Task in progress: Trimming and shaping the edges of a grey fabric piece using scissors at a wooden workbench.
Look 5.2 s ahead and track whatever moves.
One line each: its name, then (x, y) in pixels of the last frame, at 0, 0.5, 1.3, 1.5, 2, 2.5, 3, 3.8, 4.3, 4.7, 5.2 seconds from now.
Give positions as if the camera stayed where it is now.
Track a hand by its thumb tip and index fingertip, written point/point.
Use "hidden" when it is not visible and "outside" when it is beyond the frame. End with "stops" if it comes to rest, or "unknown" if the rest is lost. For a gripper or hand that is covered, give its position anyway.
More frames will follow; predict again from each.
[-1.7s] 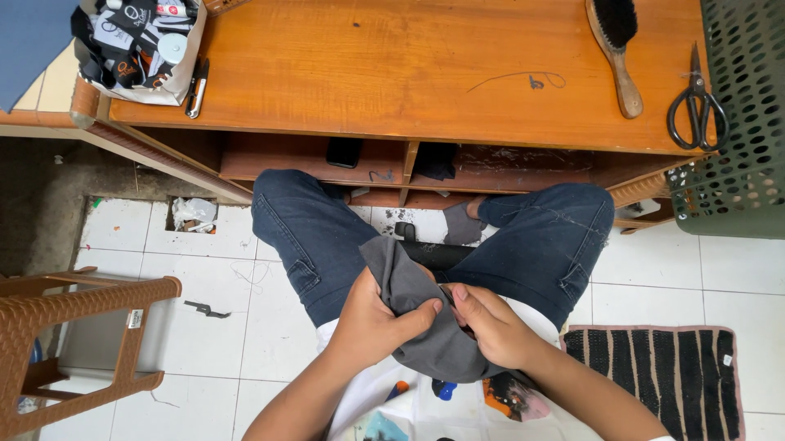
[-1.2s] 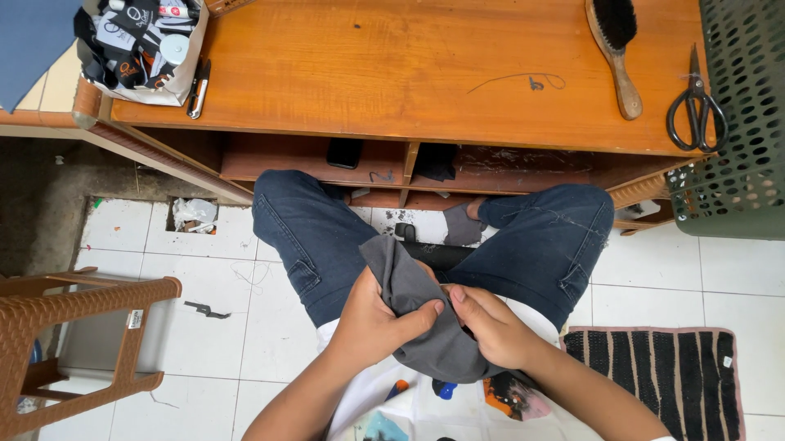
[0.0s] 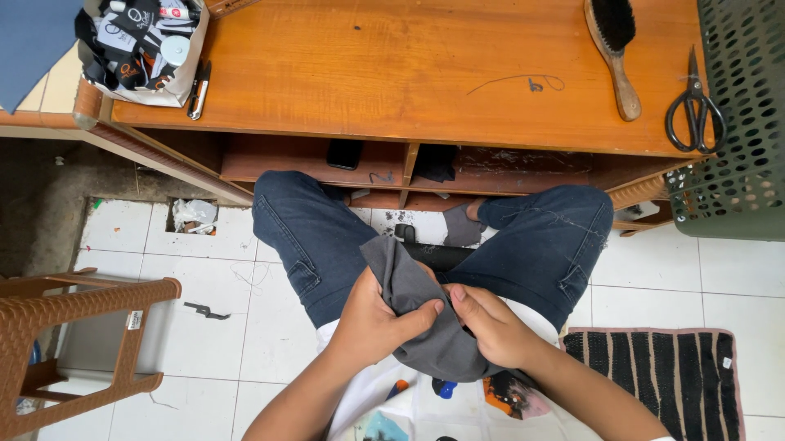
left hand: (437, 301)/(427, 287) (439, 302)/(432, 289) (441, 305)/(433, 287) (442, 307)/(433, 287) (443, 309)/(433, 287) (444, 310)/(434, 285) (445, 309)/(439, 282) (448, 314)/(443, 266) (451, 316)/(446, 267) (454, 317)/(449, 268) (457, 319)/(451, 270)
right hand: (454, 288)/(438, 322) (455, 288)/(433, 320) (455, 287)/(446, 324) (455, 288)/(447, 324) (456, 287)/(460, 322) (455, 287)/(456, 322) (455, 286)/(465, 320) (454, 284)/(430, 316) (454, 283)/(433, 316) stops

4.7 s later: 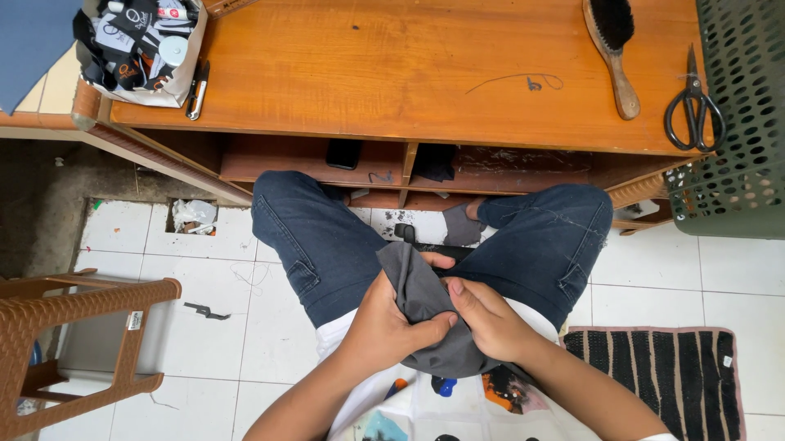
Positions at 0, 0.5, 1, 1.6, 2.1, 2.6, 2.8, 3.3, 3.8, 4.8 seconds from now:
left hand: (452, 316)/(447, 267) (455, 318)/(449, 269) (458, 320)/(454, 269) (460, 326)/(458, 271) (462, 328)/(459, 274) (465, 330)/(464, 277) (464, 330)/(464, 274) (466, 332)/(465, 276) stops
right hand: (453, 281)/(433, 316) (454, 281)/(436, 316) (455, 281)/(423, 305) (455, 282)/(442, 316) (456, 283)/(425, 305) (459, 281)/(422, 300) (458, 280)/(422, 301) (460, 280)/(421, 297) (461, 279)/(423, 294) (461, 279)/(430, 303)

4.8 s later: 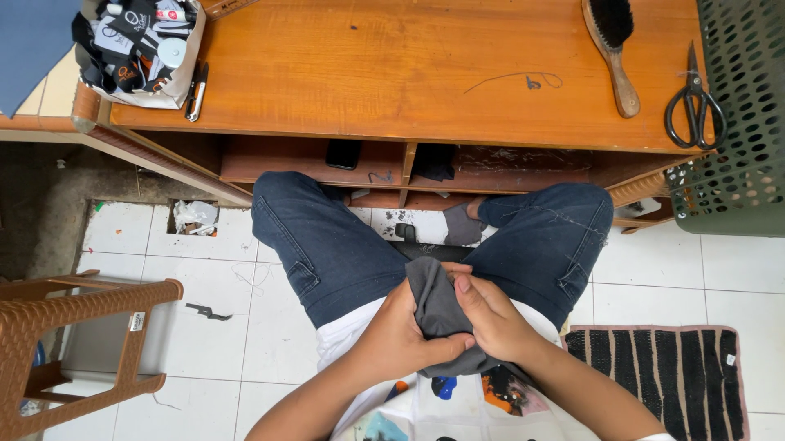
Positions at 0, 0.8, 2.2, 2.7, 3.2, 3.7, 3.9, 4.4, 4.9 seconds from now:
left hand: (469, 335)/(466, 271) (437, 285)/(428, 298) (446, 290)/(435, 303) (447, 291)/(441, 299) (449, 294)/(446, 299) (451, 297)/(449, 300) (453, 299)/(455, 296) (453, 300)/(454, 299) (434, 280)/(443, 285)

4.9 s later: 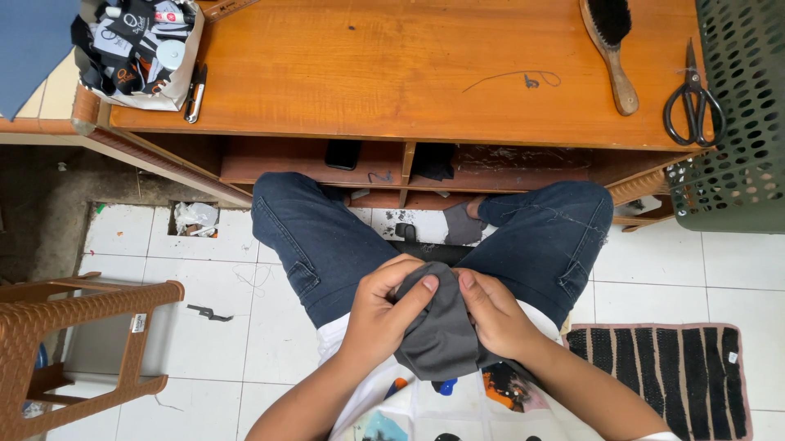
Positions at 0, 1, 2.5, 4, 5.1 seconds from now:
grey fabric piece: (442, 326) (441, 329) (419, 292) (417, 323) (421, 320)
small black thread snips: hidden hidden (542, 280) (453, 310) (443, 294)
left hand: (434, 278)/(442, 282) (444, 286)/(424, 293) (335, 240)/(357, 274) (403, 282)/(409, 290) (401, 270)/(398, 273)
right hand: (465, 275)/(433, 291) (466, 275)/(445, 301) (502, 292)/(538, 295) (457, 292)/(448, 325) (456, 282)/(445, 320)

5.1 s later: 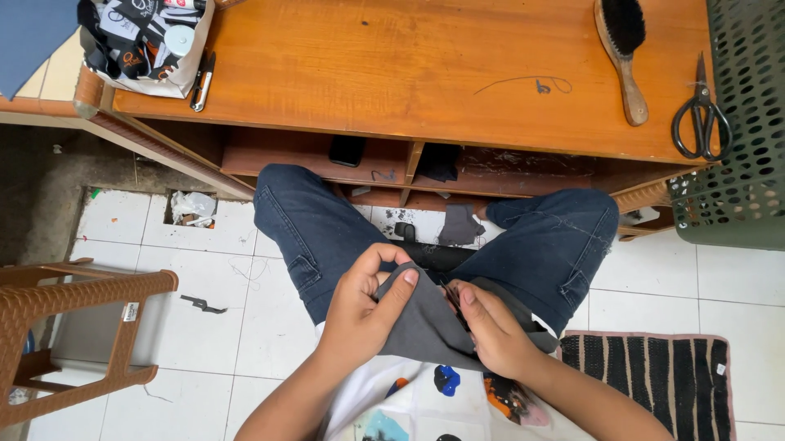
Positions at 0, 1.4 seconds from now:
right hand: (465, 286)/(452, 324) (456, 283)/(416, 297)

